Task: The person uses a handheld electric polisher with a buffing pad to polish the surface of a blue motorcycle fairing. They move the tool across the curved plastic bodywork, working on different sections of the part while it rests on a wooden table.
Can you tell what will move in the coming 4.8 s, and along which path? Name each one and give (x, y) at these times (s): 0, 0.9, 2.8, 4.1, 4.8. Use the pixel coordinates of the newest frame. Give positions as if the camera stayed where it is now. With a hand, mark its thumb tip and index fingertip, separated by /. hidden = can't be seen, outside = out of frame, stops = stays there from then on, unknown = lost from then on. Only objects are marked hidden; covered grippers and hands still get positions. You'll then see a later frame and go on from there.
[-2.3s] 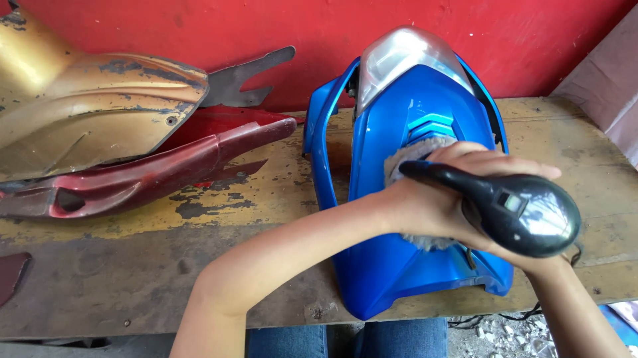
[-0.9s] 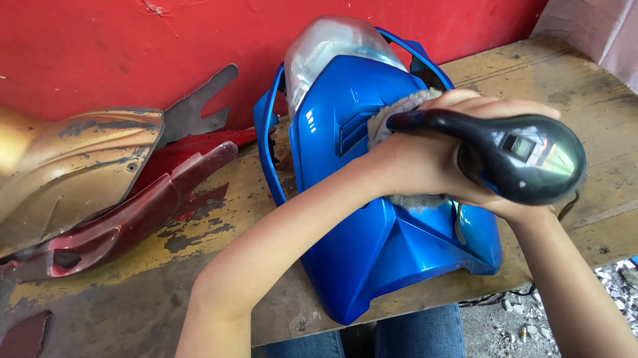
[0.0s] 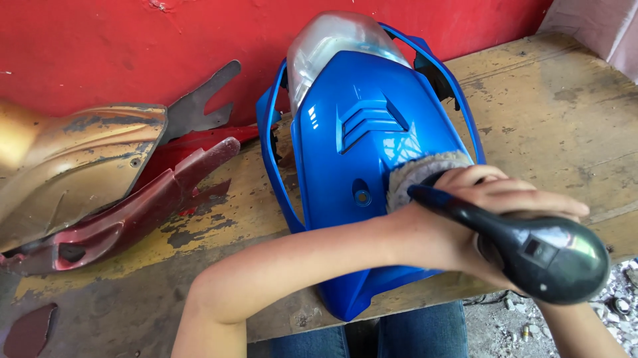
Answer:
black electric polisher with wool pad: (510, 242) (456, 239) (389, 314) (376, 290) (421, 283)
left hand: (521, 292)/(576, 222) (449, 291)/(470, 210) outside (369, 319)/(362, 300) (446, 283)/(435, 255)
right hand: (497, 228)/(505, 176) (508, 201)/(506, 175) (447, 335)/(420, 304) (375, 318)/(371, 289) (414, 294)/(435, 252)

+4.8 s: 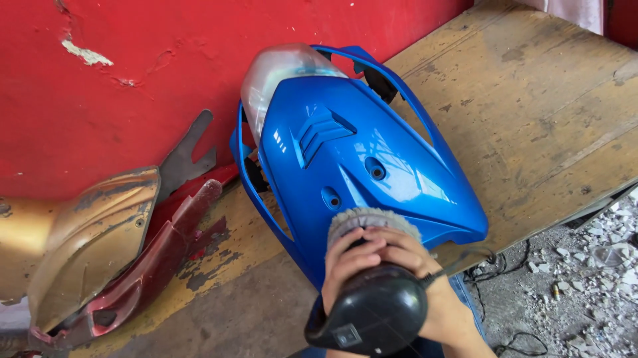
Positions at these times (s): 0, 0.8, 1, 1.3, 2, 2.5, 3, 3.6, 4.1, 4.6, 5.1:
black electric polisher with wool pad: (371, 286) (416, 206) (409, 177) (438, 184) (443, 146) (461, 148) (482, 146) (500, 154) (517, 164) (530, 175) (536, 177)
left hand: (394, 281)/(375, 257) (449, 233)/(431, 178) (446, 203)/(423, 154) (459, 213)/(443, 159) (472, 175)/(465, 112) (491, 177)/(488, 117) (514, 180)/(514, 119) (529, 185)/(529, 128) (543, 195)/(544, 146) (552, 210)/(560, 159) (558, 212)/(566, 164)
right hand: (373, 298)/(378, 254) (406, 230)/(425, 197) (398, 206)/(417, 176) (412, 203)/(433, 175) (418, 158)/(441, 135) (439, 158)/(461, 139) (446, 146)/(469, 123) (476, 156)/(502, 141) (497, 169)/(526, 157) (513, 174)/(534, 164) (514, 176)/(550, 162)

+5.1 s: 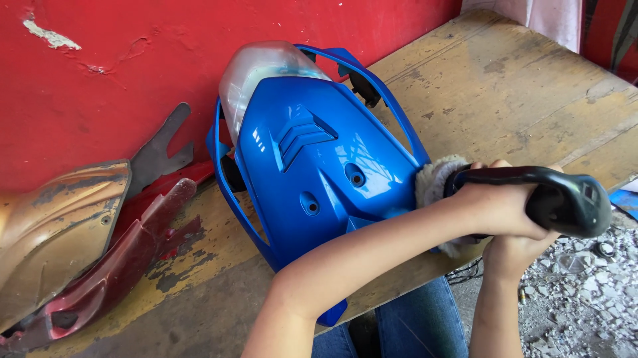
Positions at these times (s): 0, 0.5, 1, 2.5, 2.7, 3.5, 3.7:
black electric polisher with wool pad: (528, 199) (528, 199) (511, 192) (443, 188) (429, 188) (399, 241) (370, 227)
left hand: (545, 235)/(558, 188) (550, 236)/(562, 193) (532, 227)/(545, 182) (469, 233)/(468, 172) (448, 235)/(443, 176) (387, 283)/(385, 230) (365, 271)/(356, 220)
right hand: (508, 198)/(545, 186) (513, 195)/(548, 184) (497, 188)/(527, 178) (410, 190)/(443, 172) (406, 200)/(438, 178) (390, 246)/(392, 223) (367, 241)/(375, 209)

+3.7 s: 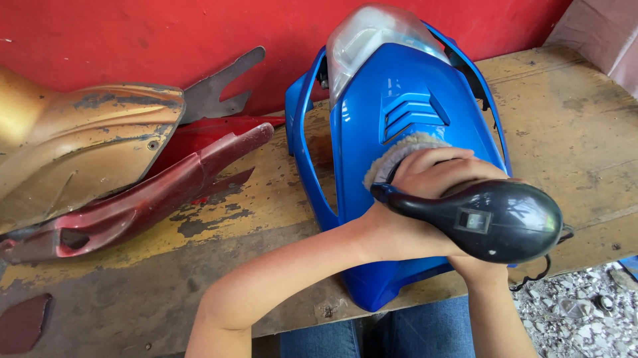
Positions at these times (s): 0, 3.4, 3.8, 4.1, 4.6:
black electric polisher with wool pad: (469, 211) hidden (531, 245) (441, 186) (341, 149)
blue motorcycle fairing with headlight: (407, 149) (449, 143) (440, 142) (434, 130) (434, 130)
left hand: (486, 247)/(499, 195) (372, 75)/(378, 83) (363, 92)/(361, 86) (363, 243)/(366, 222) (374, 170)/(313, 101)

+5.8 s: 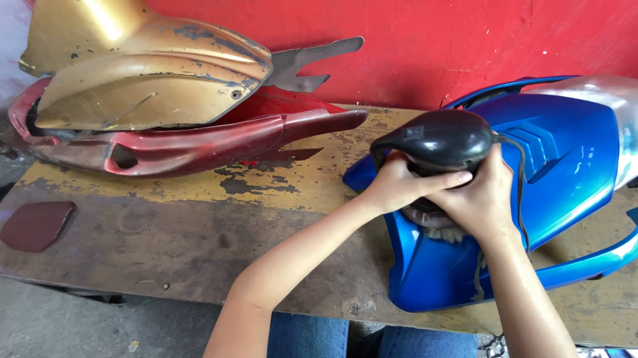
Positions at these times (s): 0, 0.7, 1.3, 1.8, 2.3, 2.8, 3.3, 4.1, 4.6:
black electric polisher with wool pad: (435, 159) (425, 160) (433, 213) (435, 219) (426, 243) (421, 270) (412, 291) (419, 297) (437, 324)
left hand: (460, 186)/(461, 156) (447, 188)/(448, 155) (452, 237)/(438, 184) (456, 252)/(443, 197) (456, 268)/(435, 221) (440, 270)/(422, 248) (424, 289)/(408, 272) (447, 326)/(408, 278) (461, 355)/(419, 307)
right hand: (426, 176)/(468, 138) (411, 180)/(449, 139) (417, 229)/(447, 180) (419, 235)/(438, 189) (427, 251)/(436, 214) (424, 274)/(427, 239) (414, 298)/(415, 266) (417, 327)/(417, 273) (439, 343)/(432, 306)

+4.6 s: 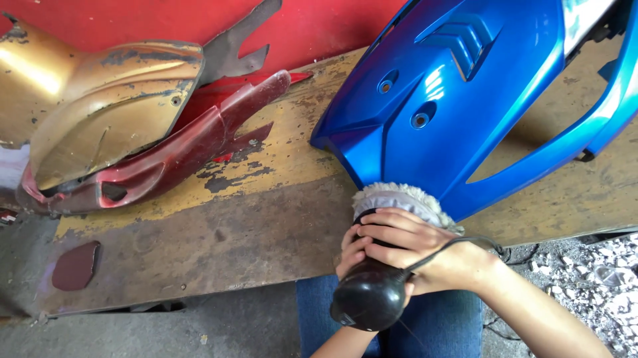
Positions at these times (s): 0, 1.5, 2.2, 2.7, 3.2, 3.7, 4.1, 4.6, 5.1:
black electric polisher with wool pad: (381, 264) (353, 200) (357, 155) (357, 125) (350, 103) (355, 90) (371, 95) (388, 93) (399, 108)
left hand: (414, 286)/(361, 253) (386, 221)/(340, 172) (373, 187)/(333, 134) (369, 151)/(334, 102) (364, 128)/(334, 80) (372, 114)/(348, 62) (385, 120)/(350, 63) (403, 121)/(369, 66) (404, 143)/(369, 78)
right hand: (389, 281)/(362, 249) (365, 226)/(354, 175) (368, 186)/(371, 125) (366, 153)/(371, 107) (351, 128)/(356, 75) (345, 117)/(350, 57) (364, 121)/(375, 52) (383, 122)/(399, 59) (404, 149)/(422, 74)

